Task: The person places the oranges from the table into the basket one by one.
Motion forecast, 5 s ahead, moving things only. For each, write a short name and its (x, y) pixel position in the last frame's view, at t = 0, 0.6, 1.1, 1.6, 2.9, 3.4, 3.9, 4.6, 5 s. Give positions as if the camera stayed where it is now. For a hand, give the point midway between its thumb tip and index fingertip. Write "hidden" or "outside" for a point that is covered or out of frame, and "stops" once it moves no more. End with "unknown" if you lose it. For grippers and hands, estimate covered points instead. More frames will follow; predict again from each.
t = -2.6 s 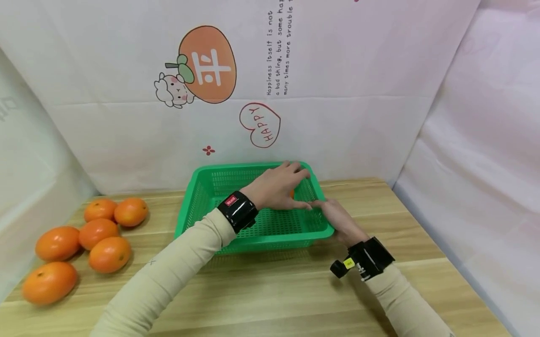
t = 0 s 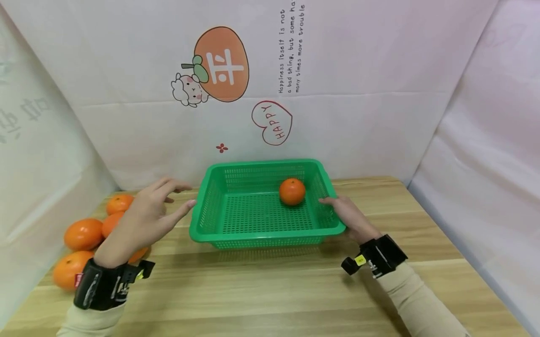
orange: (133, 249) (133, 249) (133, 249) (129, 247) hidden hidden hidden (156, 216) (162, 212)
left hand: (199, 196) (170, 215) (156, 225) (144, 234) unknown

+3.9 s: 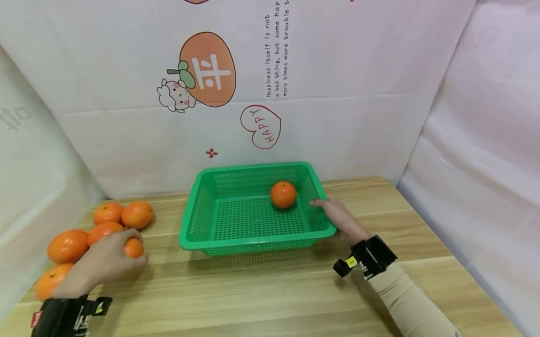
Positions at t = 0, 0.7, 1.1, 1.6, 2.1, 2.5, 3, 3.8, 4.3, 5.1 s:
orange: hidden (143, 225) (149, 220) (163, 215) (175, 211) (190, 208) (207, 211) (229, 217) (232, 214) (243, 206)

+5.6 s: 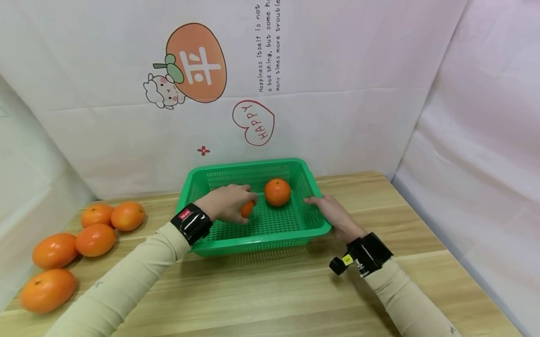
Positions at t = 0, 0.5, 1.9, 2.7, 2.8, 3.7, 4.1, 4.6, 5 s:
orange: (243, 207) (249, 209) (278, 215) (293, 215) (292, 215) (291, 219) stops
left hand: (257, 214) (264, 217) (293, 224) (307, 224) (306, 224) (303, 225) (304, 220) stops

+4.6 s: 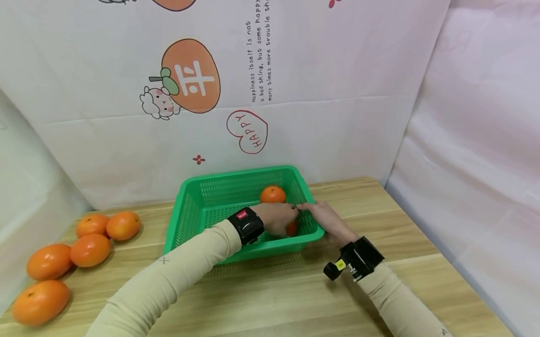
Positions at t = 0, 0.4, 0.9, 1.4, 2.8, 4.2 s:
left hand: (300, 226) (301, 225) (294, 223) (283, 212) (215, 183) (159, 199)

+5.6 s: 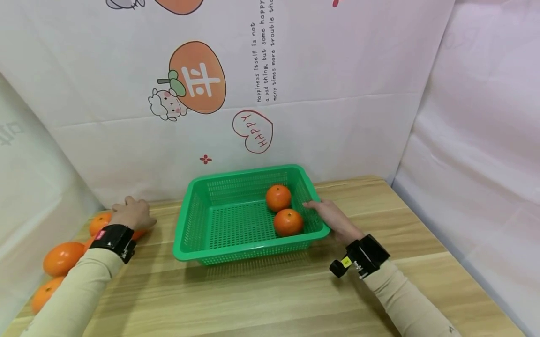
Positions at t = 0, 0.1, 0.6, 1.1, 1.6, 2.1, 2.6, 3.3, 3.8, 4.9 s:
orange: (132, 225) (134, 225) (148, 225) (148, 222) (147, 224) (148, 222) (147, 222) (151, 215) (158, 208) (168, 194)
left hand: (152, 218) (152, 219) (167, 225) (167, 223) (164, 222) (164, 223) (164, 223) (169, 214) (176, 206) (185, 190)

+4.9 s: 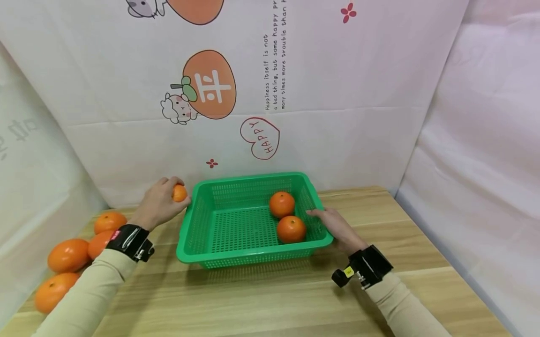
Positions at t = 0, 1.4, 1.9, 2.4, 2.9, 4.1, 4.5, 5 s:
orange: (176, 195) (204, 193) (208, 192) (212, 187) (224, 187) (244, 206) (250, 206) (255, 209)
left hand: (191, 192) (219, 193) (225, 192) (230, 188) (241, 190) (260, 213) (266, 212) (272, 213)

